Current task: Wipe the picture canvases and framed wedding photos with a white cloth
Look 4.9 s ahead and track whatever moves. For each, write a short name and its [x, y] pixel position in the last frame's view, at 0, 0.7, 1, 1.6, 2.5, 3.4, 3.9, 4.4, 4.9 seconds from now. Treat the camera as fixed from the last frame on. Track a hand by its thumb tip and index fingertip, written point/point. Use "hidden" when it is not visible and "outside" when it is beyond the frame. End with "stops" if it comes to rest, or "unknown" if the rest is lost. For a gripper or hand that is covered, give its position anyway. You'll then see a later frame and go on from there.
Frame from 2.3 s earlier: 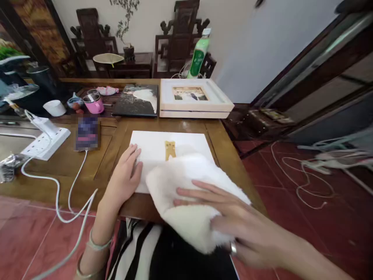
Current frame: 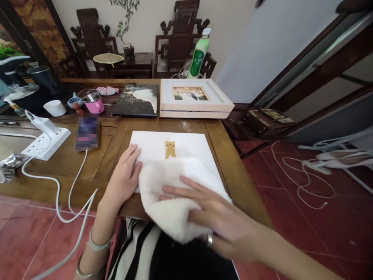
white cloth: [178, 194] [176, 152] [174, 184] [163, 147] [157, 133] [228, 205] [198, 133] [197, 134] [195, 136]
left hand: [142, 163]/[144, 150] [139, 162]/[144, 150] [138, 161]/[144, 150] [133, 158]/[133, 139] [142, 161]/[145, 149] [142, 161]/[145, 149] [142, 162]/[145, 150] [142, 162]/[146, 149] [141, 159]/[144, 147]
right hand: [198, 228]/[172, 223] [178, 179]/[158, 175] [192, 218]/[160, 210] [162, 178]/[146, 173] [147, 143]/[141, 143] [237, 240]/[233, 246] [191, 140]/[192, 144] unknown

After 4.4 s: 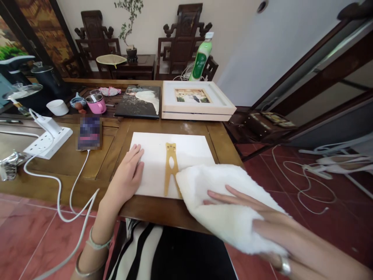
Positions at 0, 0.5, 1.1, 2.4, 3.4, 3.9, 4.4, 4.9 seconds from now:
white cloth: [197, 136] [195, 138] [200, 172] [181, 136] [180, 137] [173, 184] [171, 139] [171, 161]
left hand: [143, 163]/[147, 150] [142, 160]/[145, 148] [142, 161]/[145, 149] [142, 162]/[145, 150] [142, 161]/[145, 149] [139, 161]/[145, 149] [136, 156]/[135, 138] [140, 158]/[143, 146]

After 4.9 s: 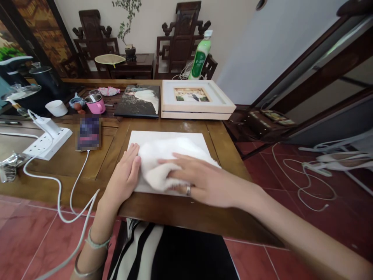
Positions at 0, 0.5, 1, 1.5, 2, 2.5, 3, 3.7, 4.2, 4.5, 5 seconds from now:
white cloth: [172, 161] [148, 131] [197, 134] [219, 191] [198, 132] [220, 192] [204, 147] [221, 192] [203, 148] [204, 146] [206, 158]
right hand: [174, 184]/[162, 188] [139, 142]/[130, 144] [194, 140]/[185, 141] [233, 220]/[209, 223] [195, 142]/[187, 144] [235, 229]/[218, 236] [203, 162]/[196, 165] [234, 228]/[216, 235] [199, 163]/[190, 165] [197, 164]/[187, 163] [210, 187]/[195, 187]

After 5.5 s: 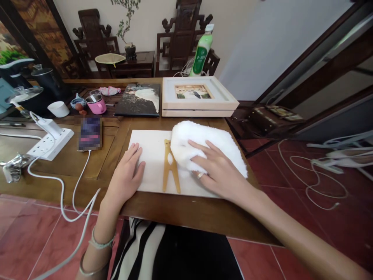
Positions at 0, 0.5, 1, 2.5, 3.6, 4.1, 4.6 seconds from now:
white cloth: [206, 148] [208, 165] [202, 142] [221, 148] [202, 154] [232, 178] [228, 126]
white-backed canvas with couple close-up photo: [173, 162] [173, 162] [173, 162] [173, 162] [167, 161] [174, 158] [126, 162]
right hand: [199, 171]/[188, 168] [217, 191]/[200, 193] [196, 161]/[184, 159] [217, 172]/[210, 176] [197, 184]/[189, 174] [202, 128]/[193, 130] [214, 161]/[218, 167]

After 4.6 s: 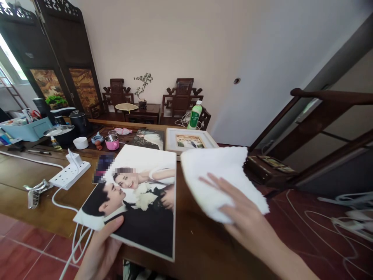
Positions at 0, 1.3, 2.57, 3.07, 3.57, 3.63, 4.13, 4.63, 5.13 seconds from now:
white cloth: [220, 179] [203, 216] [203, 216] [203, 216] [203, 216] [203, 216] [199, 203] [206, 211] [202, 214]
white-backed canvas with couple close-up photo: [137, 198] [131, 190] [134, 152] hidden hidden hidden hidden [149, 145] [149, 145]
dark canvas with bride in white gown: [147, 139] [143, 139] [147, 140] [145, 144] [146, 144] [145, 144] [149, 147] [144, 161] [137, 203]
left hand: [122, 214]/[119, 194] [124, 198]/[122, 186] [149, 156]/[148, 158] [146, 151]/[151, 153] [149, 155]/[149, 153] [148, 159]/[148, 155] [139, 153]/[141, 150] [128, 173]/[133, 169] [106, 214]/[109, 198]
right hand: [212, 209]/[216, 215] [148, 147]/[148, 144] [149, 145]/[147, 143] [150, 157]/[143, 151] [150, 158]/[143, 151] [151, 158]/[143, 150] [190, 221]/[172, 202] [222, 260]/[205, 231] [208, 212]/[203, 197]

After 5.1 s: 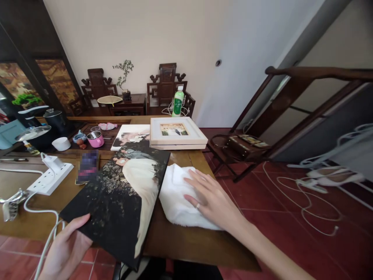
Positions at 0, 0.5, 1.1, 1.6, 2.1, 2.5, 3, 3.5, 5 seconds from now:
white cloth: [185, 197] [190, 199] [201, 194] [217, 208] [251, 171] [203, 184] [196, 180] [192, 162] [196, 184]
dark canvas with bride in white gown: [121, 198] [122, 209] [134, 207] [145, 203] [150, 193] [153, 185] [152, 185] [159, 187] [155, 185]
left hand: [89, 214]/[93, 198] [90, 229]/[90, 210] [100, 223]/[104, 213] [108, 211]/[114, 213] unknown
right hand: [188, 195]/[184, 182] [210, 195]/[209, 181] [221, 217]/[207, 204] [219, 237]/[220, 243] [254, 187]/[259, 190] [220, 198]/[201, 194] [207, 206]/[184, 203] [204, 183]/[180, 176] [211, 213]/[186, 207]

